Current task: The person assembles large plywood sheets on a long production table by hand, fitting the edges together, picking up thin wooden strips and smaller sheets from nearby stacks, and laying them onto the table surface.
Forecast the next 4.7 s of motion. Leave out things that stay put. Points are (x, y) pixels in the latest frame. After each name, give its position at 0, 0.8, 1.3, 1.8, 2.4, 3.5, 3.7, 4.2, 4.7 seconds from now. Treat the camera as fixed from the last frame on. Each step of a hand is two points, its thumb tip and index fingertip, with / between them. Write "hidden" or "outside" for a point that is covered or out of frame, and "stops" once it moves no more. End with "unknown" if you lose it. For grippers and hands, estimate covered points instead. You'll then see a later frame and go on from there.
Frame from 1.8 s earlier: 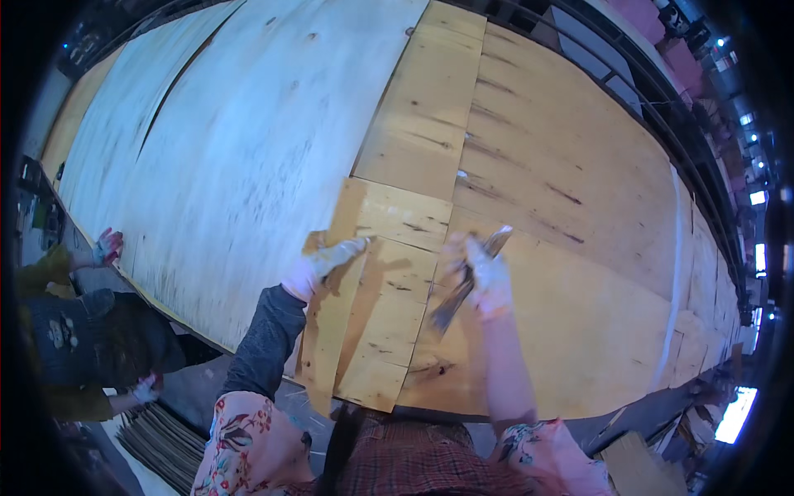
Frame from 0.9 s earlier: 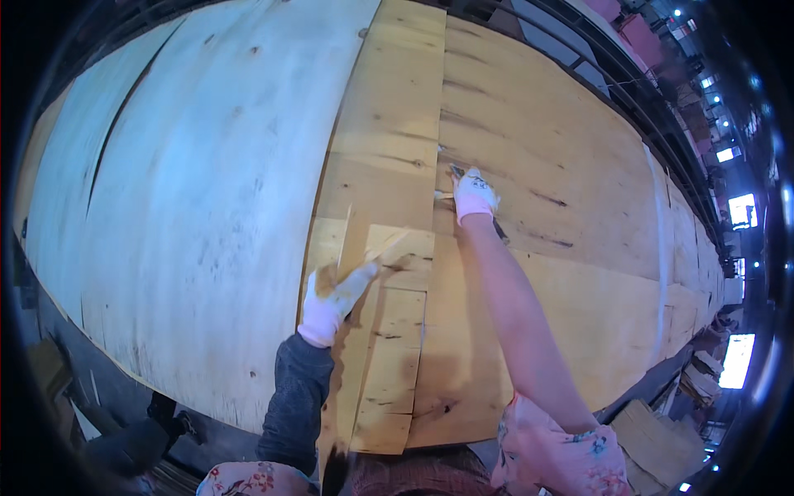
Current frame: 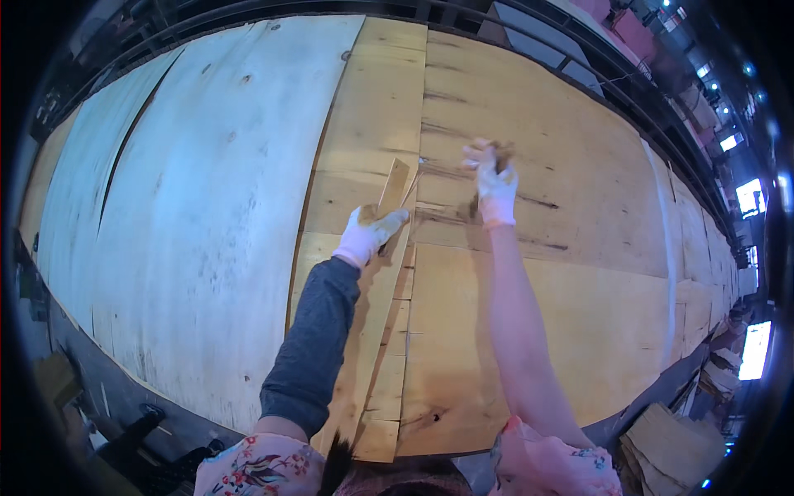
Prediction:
metal veneer knife: (488, 184) (478, 234) (425, 155) (517, 183) (570, 478) (694, 423) (707, 394) (724, 351) (715, 338)
long tan veneer strip: (372, 298) (346, 290) (368, 280) (337, 313) outside (693, 419) (703, 395) (717, 352) (714, 339)
left hand: (406, 211)/(395, 219) (360, 169)/(370, 170) (399, 177)/(395, 153) (350, 180)/(357, 178) outside/(526, 477) (686, 434)/(700, 408) (693, 407)/(709, 387) (707, 361)/(715, 344) (712, 346)/(716, 334)
right hand: (487, 149)/(477, 151) (477, 189)/(476, 194) (423, 161)/(430, 164) (526, 154)/(507, 155) (585, 463)/(574, 447) (700, 413)/(699, 411) (709, 388)/(709, 386) (725, 348)/(725, 346) (715, 336)/(714, 335)

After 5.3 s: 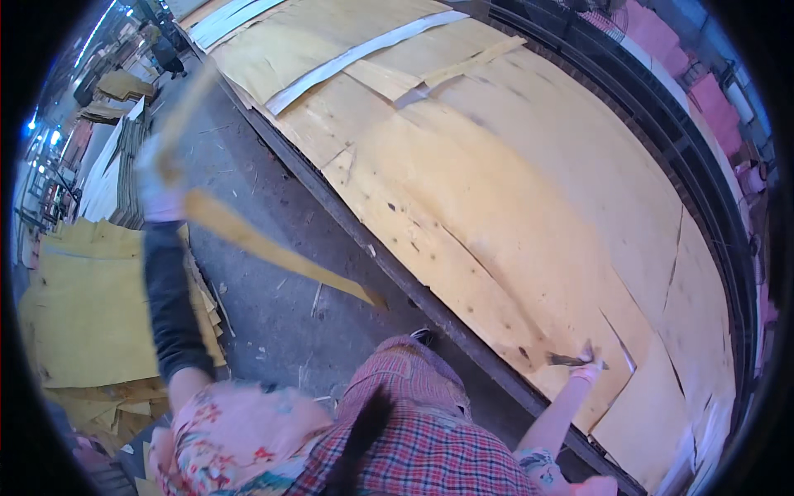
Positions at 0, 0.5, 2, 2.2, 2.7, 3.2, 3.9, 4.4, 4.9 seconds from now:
metal veneer knife: (574, 361) (506, 303) (638, 351) (651, 351) (466, 262) (432, 189) (366, 151) (429, 201) (392, 135)
long tan veneer strip: (213, 216) (377, 195) (580, 229) (280, 365) hidden hidden (310, 337) stops
left hand: (171, 154)/(164, 136) (369, 205)/(368, 168) (563, 246)/(584, 225) (257, 235)/(268, 188) (93, 327)/(78, 300) (233, 204)/(229, 194) (391, 209)/(382, 188) stops
right hand: (602, 342)/(594, 341) (537, 269)/(533, 269) (650, 339)/(644, 338) (673, 339)/(660, 334) (449, 230)/(453, 236) (410, 166)/(418, 177) (359, 148)/(371, 153) (429, 203)/(437, 203) (384, 139)/(395, 138)

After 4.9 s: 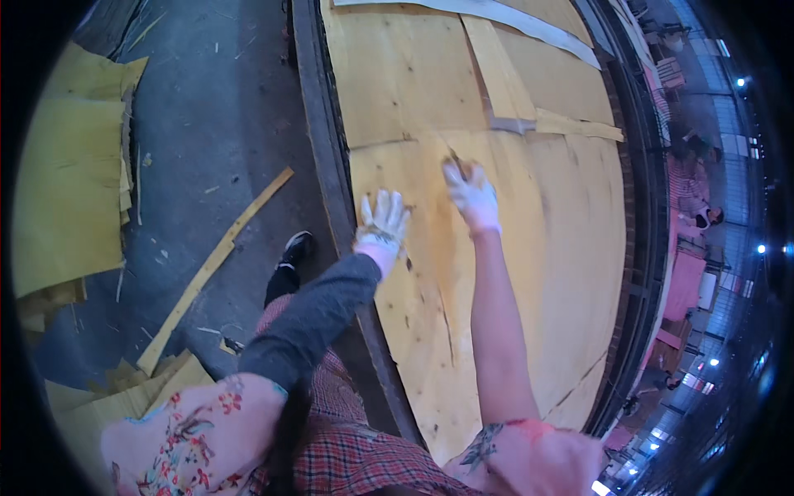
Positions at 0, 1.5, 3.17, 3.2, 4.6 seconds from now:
metal veneer knife: (460, 170) (480, 180) (282, 174) (275, 182) (286, 224)
left hand: (401, 247)/(405, 211) (485, 127)/(480, 122) (111, 333)/(108, 339) (119, 354)/(116, 364) (191, 296)/(179, 280)
right hand: (450, 171)/(458, 171) (496, 149)/(484, 155) (265, 133)/(263, 148) (255, 144)/(253, 161) (274, 222)/(282, 235)

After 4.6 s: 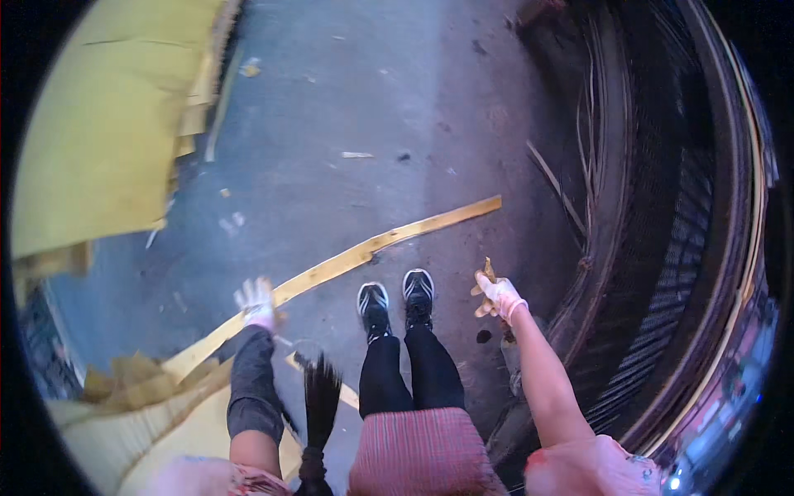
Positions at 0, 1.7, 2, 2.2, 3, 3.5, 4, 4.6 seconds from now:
metal veneer knife: (494, 285) hidden hidden hidden hidden (733, 368) (701, 310) (764, 276)
short tan veneer piece: hidden hidden hidden hidden hidden (744, 340) (716, 288) hidden

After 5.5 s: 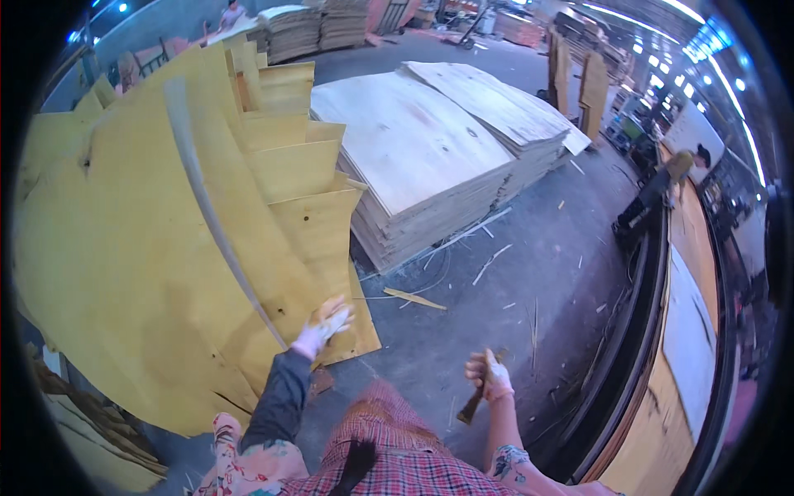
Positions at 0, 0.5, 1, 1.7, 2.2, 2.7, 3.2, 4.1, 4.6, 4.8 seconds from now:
metal veneer knife: (480, 389) (478, 284) (487, 217) (463, 279) (363, 385) outside hidden hidden hidden hidden
large white veneer sheet with knots: (403, 136) (419, 124) (430, 110) (408, 141) hidden hidden hidden hidden hidden hidden
left hand: (344, 307)/(344, 295) (377, 219)/(372, 222) (382, 200)/(374, 203) (449, 269)/(438, 267) outside outside outside outside outside outside
right hand: (491, 348)/(476, 356) (477, 255)/(465, 266) (487, 193)/(483, 206) (453, 264)/(449, 274) (323, 370)/(324, 380) outside unknown

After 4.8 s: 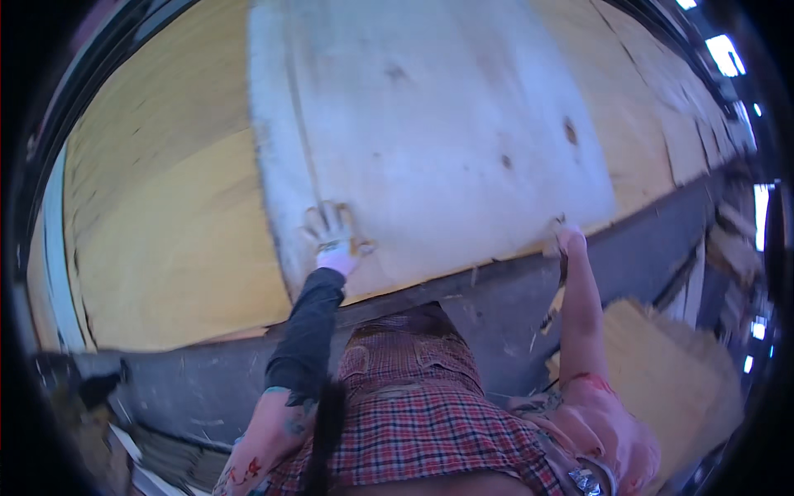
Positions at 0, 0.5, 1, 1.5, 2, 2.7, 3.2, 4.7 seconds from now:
metal veneer knife: (562, 236) (536, 292) (566, 317) (592, 240) (627, 231) (622, 241) (631, 225) (567, 244)
large white veneer sheet with knots: (440, 124) (491, 116) (544, 114) stops
left hand: (381, 243)/(356, 204) (353, 217)/(339, 190) (562, 222)/(574, 195) (567, 230)/(578, 197) (559, 227)/(572, 196) (523, 264)/(529, 233) (533, 260)/(542, 230) (540, 233)/(542, 221)
right hand: (560, 235)/(567, 231) (553, 259)/(536, 267) (578, 294)/(572, 296) (595, 234)/(589, 234) (631, 225)/(622, 230) (628, 222)/(622, 222) (629, 220)/(629, 227) (565, 249)/(565, 238)

